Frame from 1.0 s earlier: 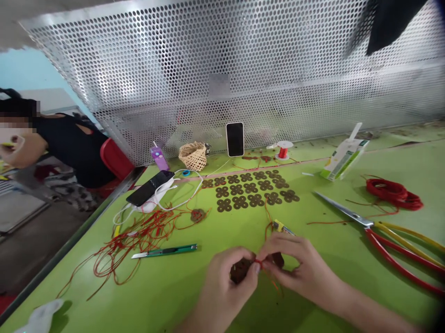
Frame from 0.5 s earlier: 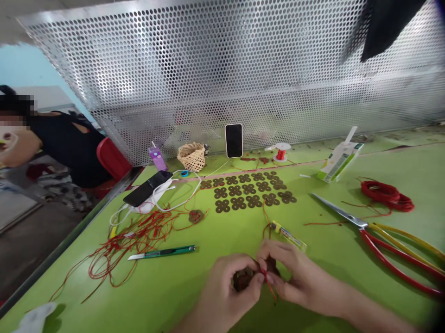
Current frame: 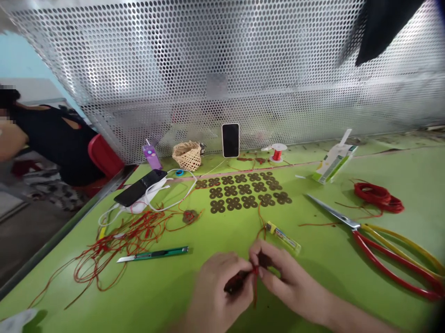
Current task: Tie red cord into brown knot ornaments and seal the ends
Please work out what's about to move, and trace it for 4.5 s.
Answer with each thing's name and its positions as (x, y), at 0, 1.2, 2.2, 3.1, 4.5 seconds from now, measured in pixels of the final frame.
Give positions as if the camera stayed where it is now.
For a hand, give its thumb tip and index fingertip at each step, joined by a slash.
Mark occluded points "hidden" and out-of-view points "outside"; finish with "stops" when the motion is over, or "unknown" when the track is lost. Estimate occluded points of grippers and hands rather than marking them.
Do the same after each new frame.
brown coin ornament with red cord: (236, 282) (238, 284) (238, 284) (226, 269) (230, 274)
left hand: (248, 274)/(253, 281) (251, 279)/(257, 290) (253, 284)/(257, 289) (241, 261)/(244, 264) (249, 264)/(250, 276)
right hand: (256, 272)/(256, 272) (260, 270)/(263, 270) (277, 212)/(278, 213) (255, 280)/(266, 290) (253, 255)/(247, 260)

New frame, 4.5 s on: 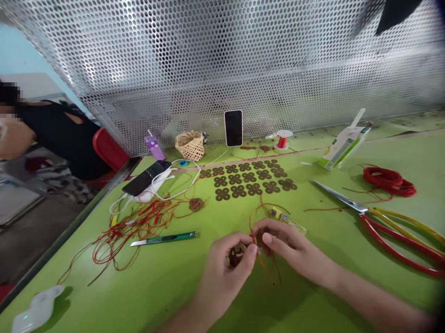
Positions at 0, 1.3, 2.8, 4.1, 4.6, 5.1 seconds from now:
brown coin ornament with red cord: (237, 254) (246, 248) (253, 262) (242, 248) (245, 250) (239, 248)
left hand: (256, 245)/(257, 257) (258, 241)/(261, 251) (265, 246)/(258, 254) (255, 234)/(252, 246) (257, 236)/(255, 249) (252, 233)/(248, 240)
right hand: (260, 237)/(254, 242) (258, 250)/(259, 246) (260, 250)/(272, 264) unknown

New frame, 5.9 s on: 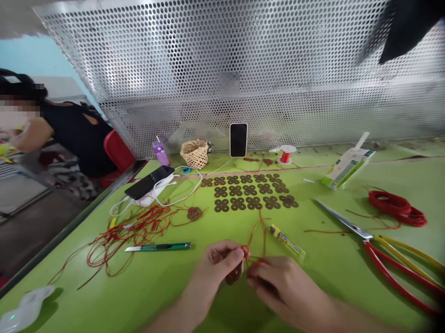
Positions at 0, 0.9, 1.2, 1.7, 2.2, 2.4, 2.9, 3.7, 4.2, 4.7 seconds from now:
brown coin ornament with red cord: (235, 267) (244, 285) (236, 269) (223, 250) (223, 242) (223, 242) (212, 237) hidden hidden hidden
yellow lighter: (287, 242) (287, 242) (287, 242) (287, 242) (287, 242) (287, 242) (287, 237) (325, 219) (357, 215) (319, 197)
left hand: (247, 250)/(245, 260) (262, 290)/(263, 294) (253, 268)/(252, 269) (233, 237)/(231, 240) (240, 246)/(236, 233) (232, 245)/(231, 230) (213, 236)/(215, 234) (202, 236)/(207, 231) (208, 247)/(219, 241) (243, 282)/(250, 272)
right hand: (252, 278)/(252, 291) (275, 241)/(280, 261) (294, 228)/(295, 245) (302, 214)/(301, 224) (282, 225)/(274, 219) (289, 218)/(282, 212) (282, 243)/(286, 233) (329, 229)/(317, 218) (345, 224)/(356, 224) (311, 212)/(313, 208)

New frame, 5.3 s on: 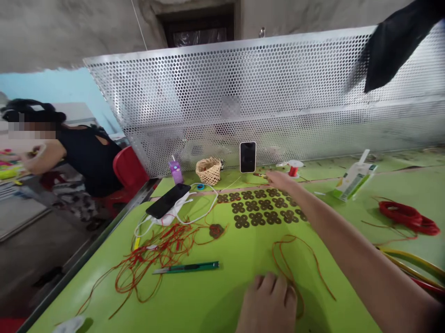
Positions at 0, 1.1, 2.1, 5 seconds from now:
yellow lighter: (263, 175) (287, 126) (259, 178) (289, 169)
left hand: (291, 297)/(288, 290) (295, 308)/(288, 285) (300, 306)/(290, 286) (247, 280)/(257, 264)
right hand: (266, 183)/(266, 179) (278, 135)/(279, 133) (256, 185)/(255, 182) (293, 180)/(291, 177)

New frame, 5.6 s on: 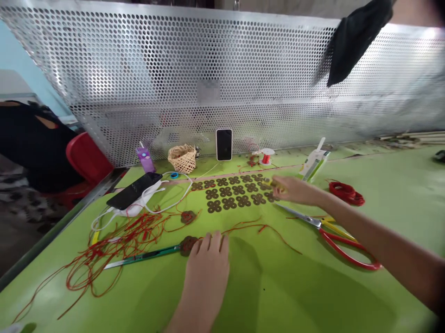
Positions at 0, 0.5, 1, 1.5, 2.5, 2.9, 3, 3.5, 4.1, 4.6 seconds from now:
yellow lighter: (276, 186) (278, 157) (275, 159) (282, 157) (280, 142) (282, 184) (278, 204) (291, 278) stops
red and yellow scissors: (321, 225) (321, 225) (321, 225) (321, 225) (321, 225) (321, 225) (321, 225) (321, 225) (319, 222) (359, 260)
left hand: (219, 252)/(226, 239) (236, 264)/(240, 254) (234, 262)/(239, 256) (235, 263)/(242, 253) (235, 265)/(242, 254) (234, 254)/(239, 250) (235, 254)/(238, 250) (250, 233)/(253, 231) (256, 229)/(258, 231) (264, 230)/(266, 234)
right hand: (275, 192)/(272, 190) (276, 162)/(278, 160) (272, 165)/(274, 162) (282, 164)/(283, 160) (271, 153)/(275, 150) (280, 199)/(277, 195) (283, 213)/(277, 210) (298, 285)/(287, 265) (338, 240)/(330, 228) (400, 295)/(360, 264)

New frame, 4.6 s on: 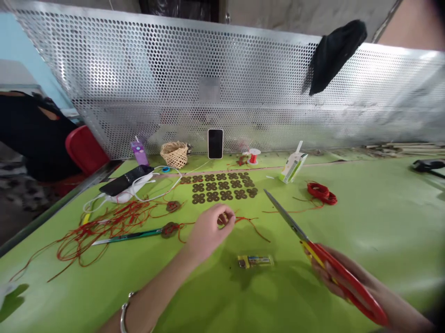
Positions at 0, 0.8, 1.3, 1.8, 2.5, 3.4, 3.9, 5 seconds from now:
red and yellow scissors: (309, 245) (300, 201) (294, 186) (292, 187) (294, 184) (290, 198) hidden (287, 213)
single brown coin: (234, 263) (235, 267) (260, 212) (267, 196) (261, 192) stops
left hand: (232, 217)/(234, 221) (230, 276)/(233, 269) (254, 211)/(254, 214) (256, 203)/(262, 198) (255, 201)/(259, 195) (231, 219)/(233, 221) (244, 179)/(242, 184) (248, 187)/(248, 192)
right hand: (333, 271)/(313, 251) (309, 211)/(302, 218) (302, 192)/(295, 204) (299, 194)/(297, 202) (295, 192)/(300, 202) (314, 208)/(290, 212) unknown

